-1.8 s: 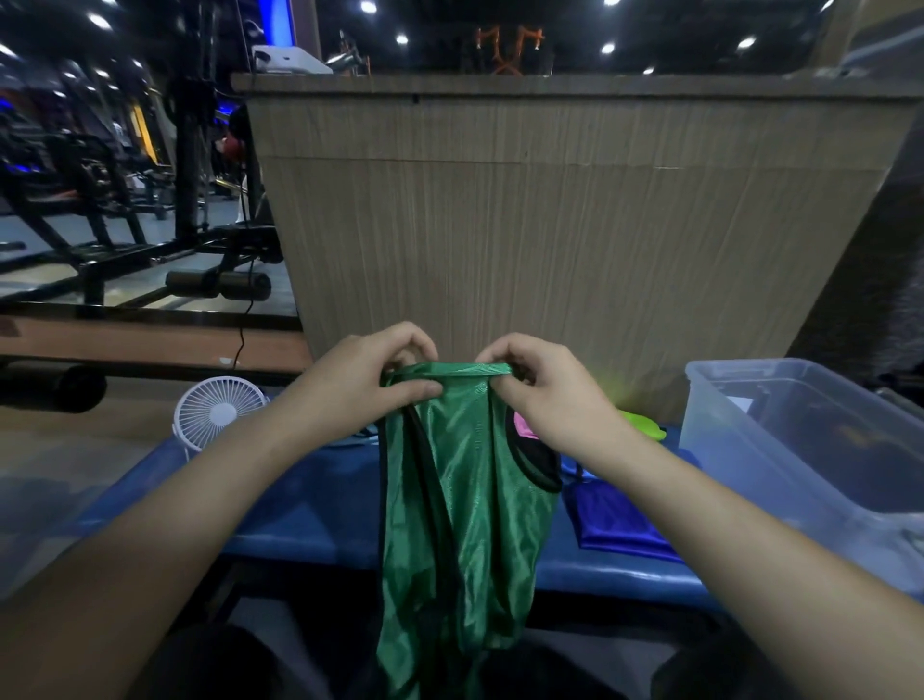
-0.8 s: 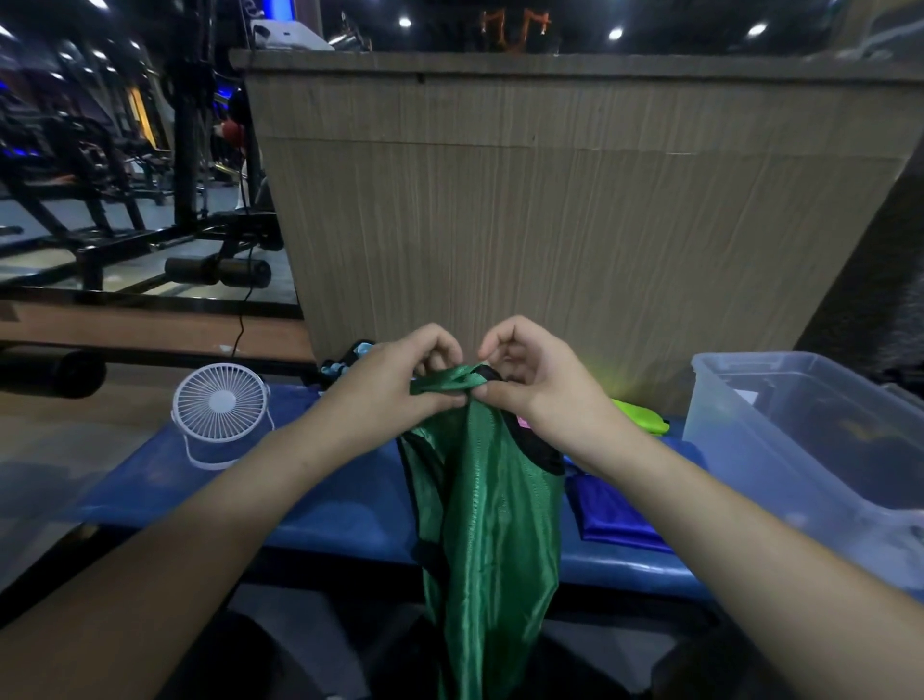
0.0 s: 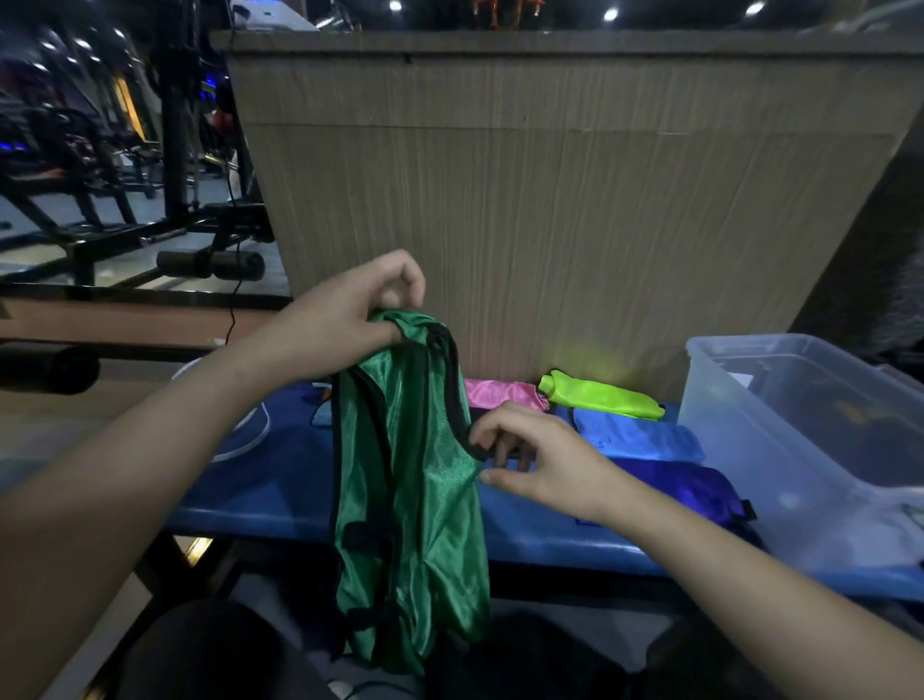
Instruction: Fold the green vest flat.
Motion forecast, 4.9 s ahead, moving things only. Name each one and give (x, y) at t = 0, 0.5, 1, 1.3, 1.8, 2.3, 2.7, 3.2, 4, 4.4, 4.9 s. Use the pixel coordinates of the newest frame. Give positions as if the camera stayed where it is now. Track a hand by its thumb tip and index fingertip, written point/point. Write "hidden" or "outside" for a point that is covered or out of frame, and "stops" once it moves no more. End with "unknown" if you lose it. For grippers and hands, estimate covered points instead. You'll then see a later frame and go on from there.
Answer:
green vest: (411, 491) (409, 494) (454, 488) (447, 494) (471, 504) (468, 527) (484, 529) (465, 508) (453, 509) (463, 512) (467, 527)
left hand: (404, 331)/(418, 308) (380, 330)/(402, 318) (418, 303)/(407, 308) (466, 323)/(455, 327) (473, 390)/(490, 355) (395, 355)/(386, 346) (375, 342)/(369, 341) (366, 309)/(366, 304) (339, 302)/(332, 311) (378, 316)/(376, 310) (393, 328)/(386, 335)
right hand: (482, 476)/(473, 445) (459, 512)/(488, 493) (509, 394)/(530, 356) (446, 355)/(469, 372) (480, 368)/(480, 362) (606, 342)/(593, 326) (617, 312)/(626, 323) (602, 327)/(606, 323) (628, 331)/(630, 330) (589, 330)/(599, 319) (580, 325)/(590, 316)

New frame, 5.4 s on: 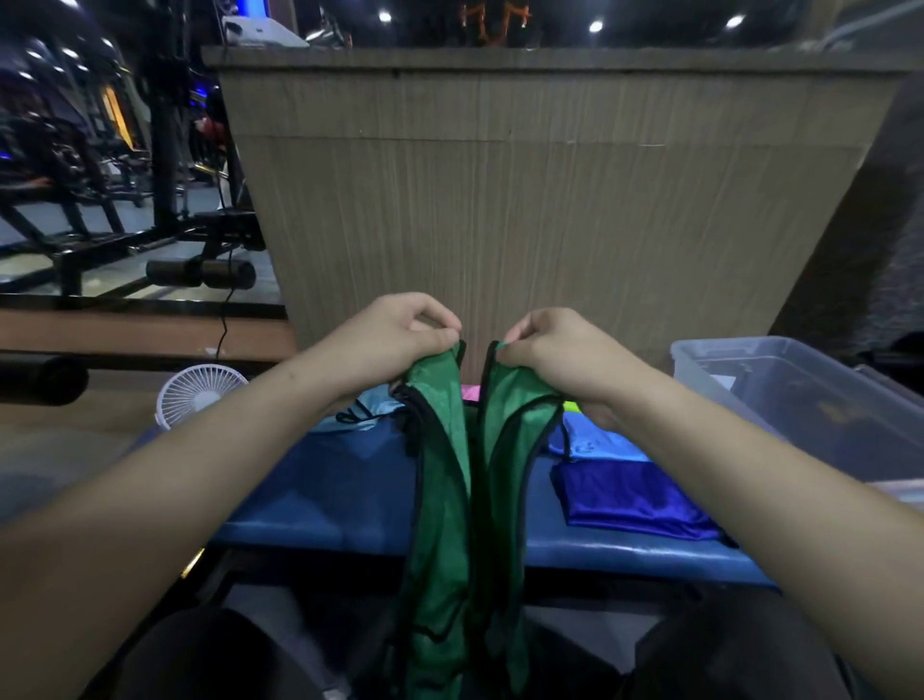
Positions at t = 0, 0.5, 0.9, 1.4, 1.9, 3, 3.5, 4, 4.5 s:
green vest: (465, 520) (467, 528) (457, 514) (447, 492) (406, 483) (407, 512) (422, 520) (415, 512) (408, 483)
left hand: (458, 335)/(462, 333) (487, 347)/(499, 338) (503, 424)/(511, 314) (424, 333)/(453, 289) (382, 327)/(417, 291) (397, 350)/(431, 313) (328, 354)/(328, 334) (339, 337)/(372, 332) (384, 300)/(404, 279)
right hand: (498, 355)/(500, 352) (491, 344)/(480, 353) (500, 388)/(486, 326) (472, 386)/(488, 341) (465, 514)/(463, 443) (454, 569)/(472, 530) (465, 527)/(481, 483) (479, 497)/(520, 489) (470, 491)/(481, 403)

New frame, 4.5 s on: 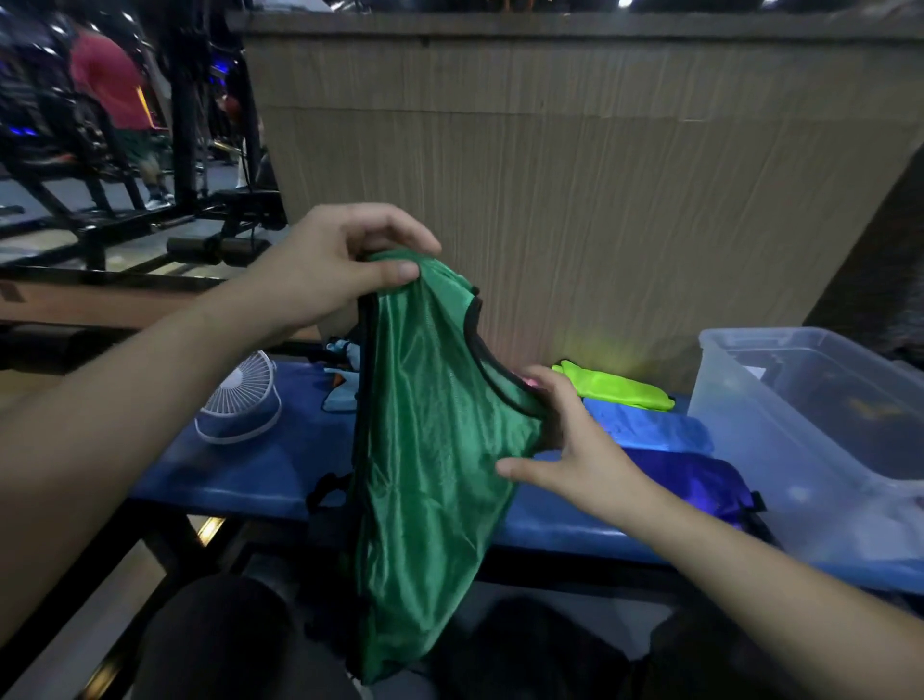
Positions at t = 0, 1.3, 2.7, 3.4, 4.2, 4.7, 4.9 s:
green vest: (433, 462) (475, 447) (470, 412) (466, 463) (474, 481) (485, 425) (481, 440)
left hand: (414, 274)/(435, 253) (352, 178)/(361, 139) (437, 289)/(449, 280) (452, 571)/(471, 542) (457, 410)/(452, 391) (459, 346)/(462, 336) (442, 385)/(455, 369)
right hand: (494, 472)/(507, 385) (538, 383)/(520, 355) (524, 381)/(524, 368) (552, 499)/(520, 481) (522, 412)/(521, 401) (542, 355)/(542, 344) (554, 394)/(542, 379)

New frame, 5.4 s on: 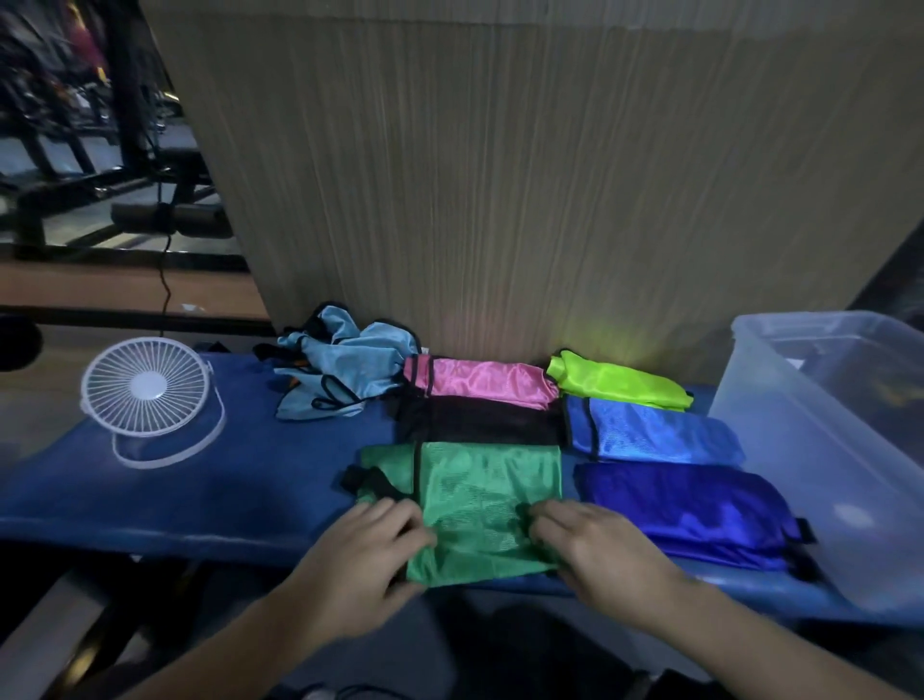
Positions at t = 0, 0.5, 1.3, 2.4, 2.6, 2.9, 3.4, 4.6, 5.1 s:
green vest: (469, 508) (474, 510) (476, 524) (480, 518) (483, 526) (476, 521) (482, 503) (483, 481) (465, 482)
left hand: (422, 590)/(430, 549) (452, 510)/(454, 477) (443, 472)/(428, 438) (426, 509)/(451, 480) (465, 556)/(451, 484) (423, 560)/(434, 489) (404, 530)/(460, 494) (453, 501)/(473, 468) (362, 493)/(427, 475)
right hand: (572, 572)/(542, 543) (487, 518)/(497, 469) (514, 474)/(506, 438) (550, 498)/(532, 482) (558, 528)/(544, 504) (560, 518)/(548, 490) (562, 522)/(544, 501) (521, 510)/(517, 479) (522, 509)/(516, 477)

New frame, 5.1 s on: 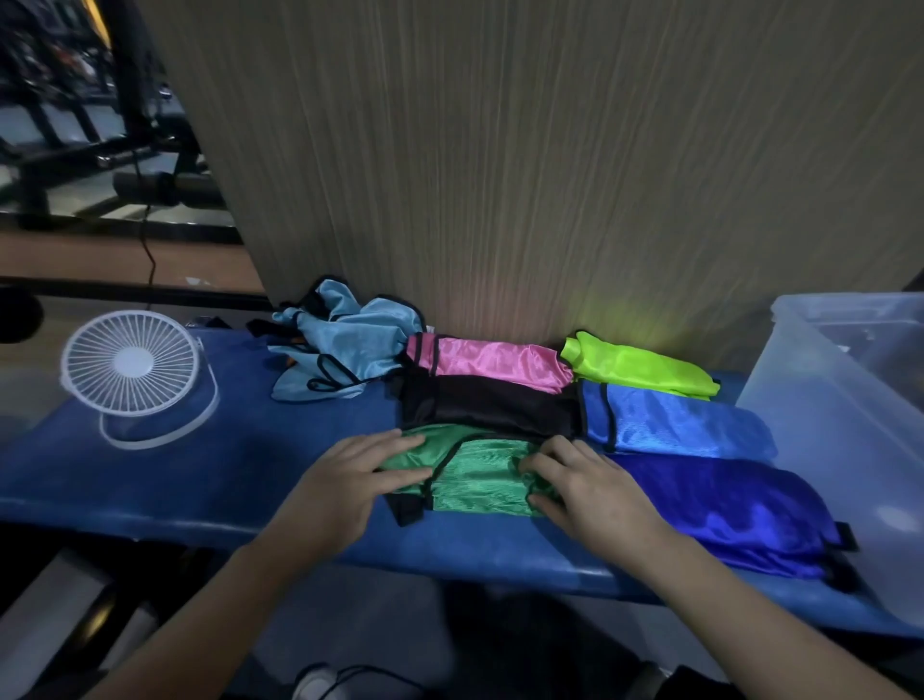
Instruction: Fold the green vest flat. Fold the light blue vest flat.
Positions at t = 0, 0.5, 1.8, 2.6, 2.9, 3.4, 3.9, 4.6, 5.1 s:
green vest: (469, 472) (471, 470) (477, 472) (379, 458) stops
light blue vest: (344, 342) (344, 342) (344, 342) (344, 342) (334, 333) (289, 351) (271, 312) hidden hidden
left hand: (357, 483)/(428, 465) (360, 486)/(421, 442) (452, 492)/(458, 464) (292, 403)/(279, 342) (282, 402)/(275, 344) (246, 349)/(239, 325) (161, 235)/(137, 208) unknown
right hand: (531, 503)/(525, 469) (533, 502)/(524, 469) (523, 500)/(518, 470) (312, 403)/(319, 348) (310, 385)/(314, 352) (285, 330)/(269, 323) (228, 195)/(201, 189) unknown

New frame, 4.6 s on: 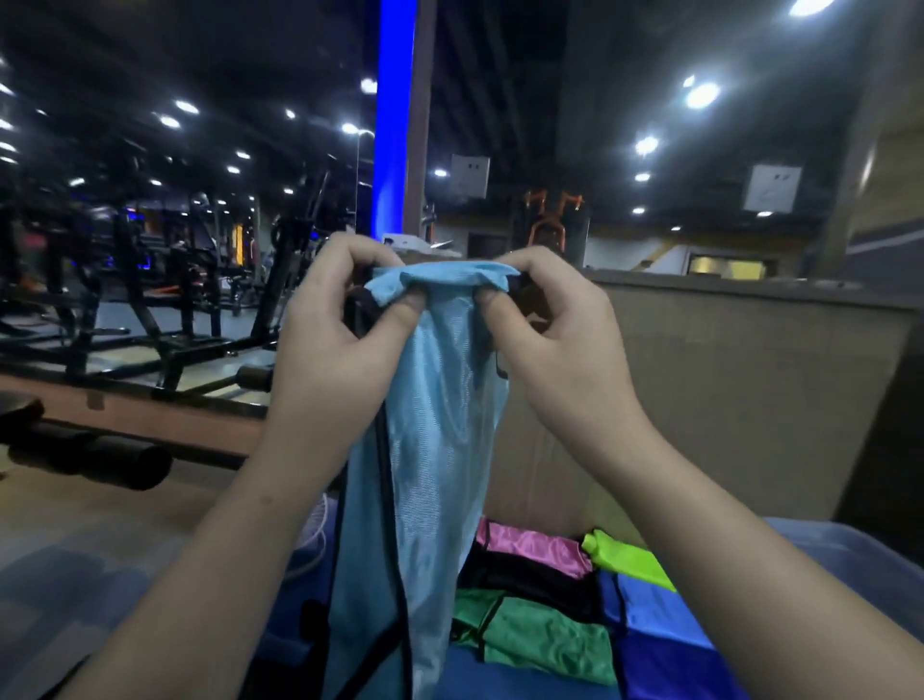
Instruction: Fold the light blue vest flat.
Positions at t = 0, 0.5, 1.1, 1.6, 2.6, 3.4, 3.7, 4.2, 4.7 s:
light blue vest: (422, 476) (572, 506) (549, 558) (550, 604) (519, 592) (550, 493) (550, 487) (557, 554) (566, 640)
left hand: (420, 291)/(409, 277) (533, 224)/(513, 188) (558, 430)/(553, 423) (548, 468)/(547, 467) (490, 419)/(491, 420) (535, 333)/(533, 334) (536, 335)/(535, 335) (551, 394)/(549, 394) (559, 589)/(560, 590)
right hand: (486, 289)/(476, 285) (615, 204)/(604, 194) (585, 427)/(583, 423) (564, 467)/(562, 467) (583, 543)/(594, 546) (597, 427)/(602, 430) (595, 422)/(598, 424) (610, 472)/(614, 473) (632, 603)/(625, 592)

